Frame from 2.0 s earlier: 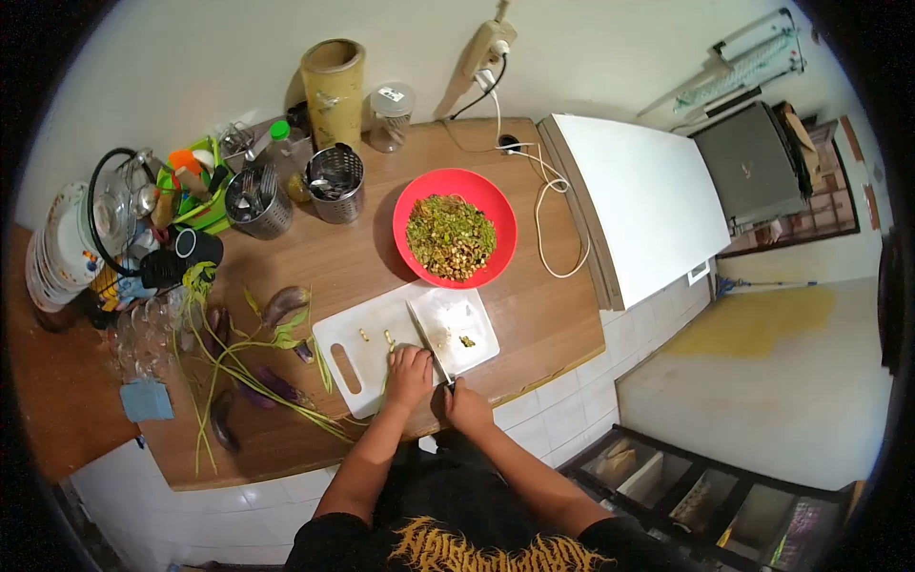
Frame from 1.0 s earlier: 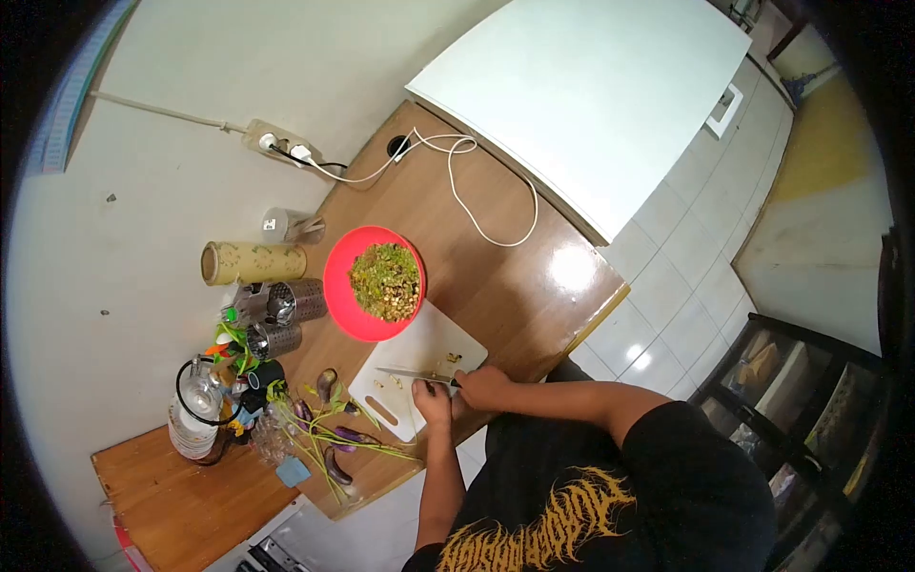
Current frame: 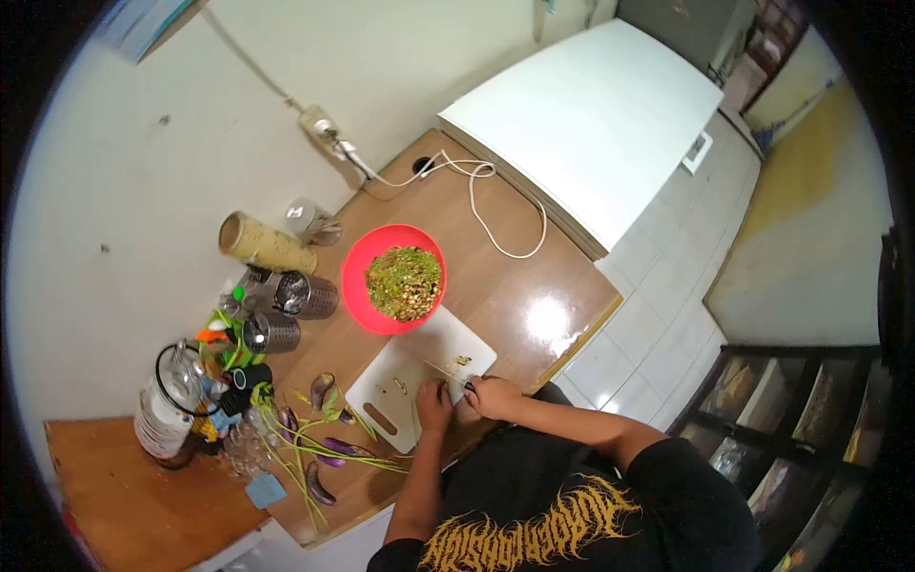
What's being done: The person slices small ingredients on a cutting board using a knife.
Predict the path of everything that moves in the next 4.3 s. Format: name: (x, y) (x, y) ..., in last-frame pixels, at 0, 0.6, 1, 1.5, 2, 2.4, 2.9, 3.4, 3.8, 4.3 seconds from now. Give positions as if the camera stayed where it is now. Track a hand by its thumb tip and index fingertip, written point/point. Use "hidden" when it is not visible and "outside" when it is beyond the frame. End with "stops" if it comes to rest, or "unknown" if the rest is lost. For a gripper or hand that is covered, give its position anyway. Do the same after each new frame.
kitchen knife with black handle: (445, 372) (437, 379) (427, 368) (429, 373) (428, 370) (437, 373) (412, 390) (450, 398) (452, 376) (452, 374)
left hand: (446, 387)/(443, 383) (442, 387)/(438, 387) (438, 389)/(436, 387) (435, 391)/(434, 389) (437, 387)/(436, 383) (434, 393)/(432, 387) (456, 391)/(452, 382) (419, 399)/(417, 390) (389, 410)/(382, 406) (401, 393)/(391, 393)
right hand: (467, 394)/(478, 388) (457, 408)/(472, 401) (449, 396)/(463, 388) (452, 405)/(468, 399) (449, 395)/(461, 387) (464, 399)/(477, 391) (473, 401)/(475, 391) (477, 411)/(482, 399) (478, 401)/(489, 396) (481, 399)/(490, 392)

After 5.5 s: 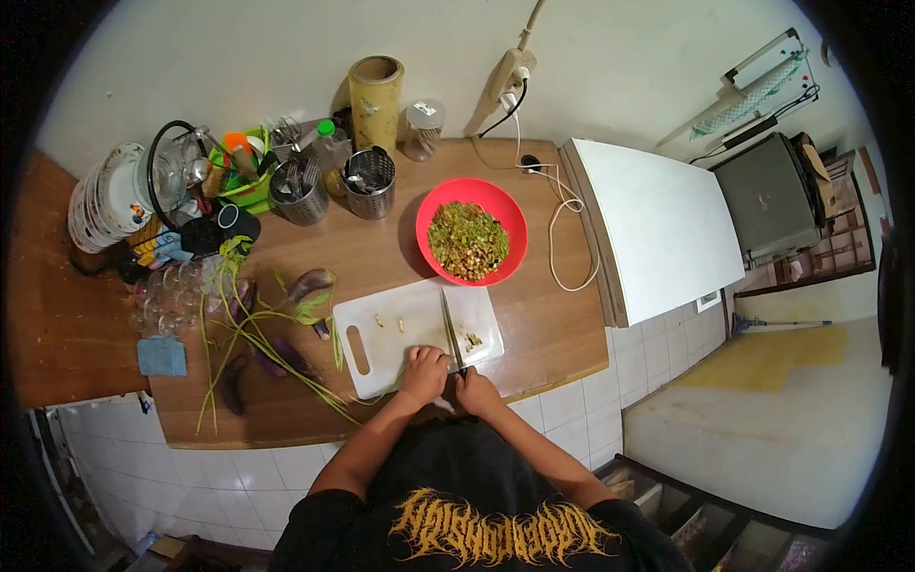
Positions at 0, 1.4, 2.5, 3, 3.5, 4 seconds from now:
kitchen knife with black handle: (453, 335) (442, 335) (443, 337) (440, 337) (428, 331) (437, 346)
left hand: (445, 368)/(448, 360) (443, 367)/(445, 352) (447, 359)/(442, 359) (447, 365)/(444, 365) (445, 362)/(443, 358) (425, 360)/(425, 358)

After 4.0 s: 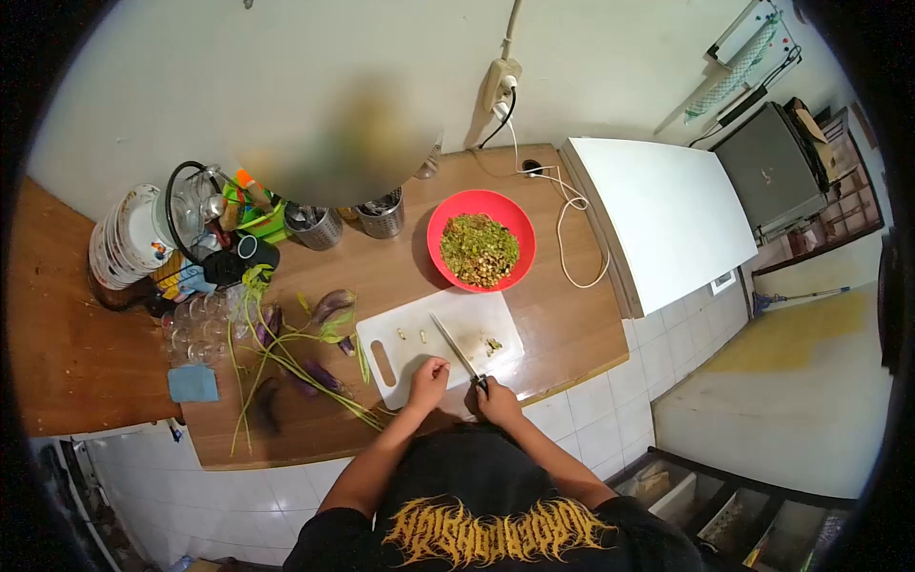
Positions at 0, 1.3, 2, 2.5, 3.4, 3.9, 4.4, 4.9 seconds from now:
kitchen knife with black handle: (459, 353) (463, 349) (459, 351) (472, 351) (462, 355) (460, 356) (453, 349) (443, 344)
small eggplant piece: (423, 336) (423, 336) (423, 336) hidden hidden (448, 362) hidden hidden
left hand: (448, 367)/(448, 366) (452, 367)/(450, 363) (438, 375)/(434, 373) (438, 342)/(430, 328) (425, 350)/(425, 342) (452, 368)/(449, 363) (451, 368)/(448, 364) (446, 374)/(446, 369)

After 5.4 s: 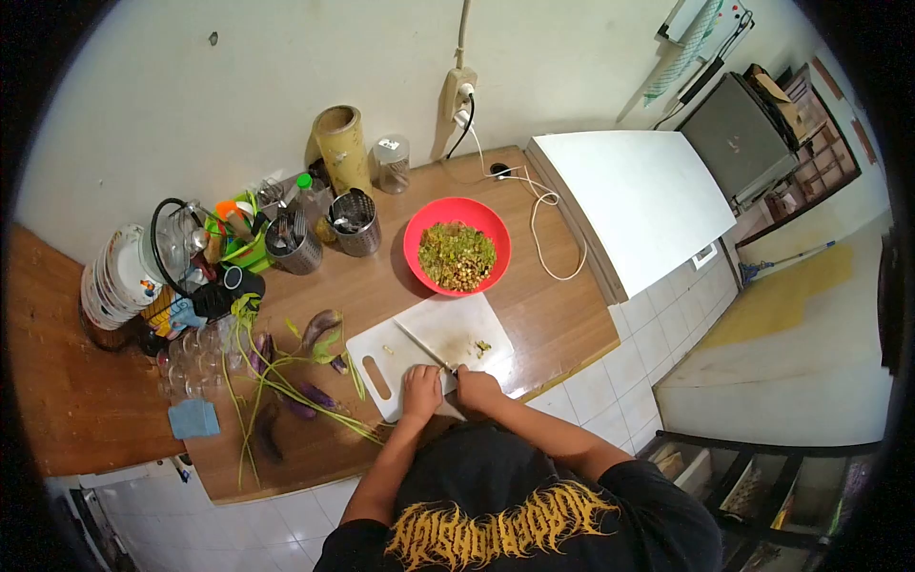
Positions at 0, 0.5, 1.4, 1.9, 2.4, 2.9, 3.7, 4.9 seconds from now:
left hand: (438, 377)/(438, 371) (439, 377)/(438, 372) (438, 377)/(432, 373) (436, 376)/(432, 372) (420, 376)/(416, 368) (430, 372)/(427, 369) stops

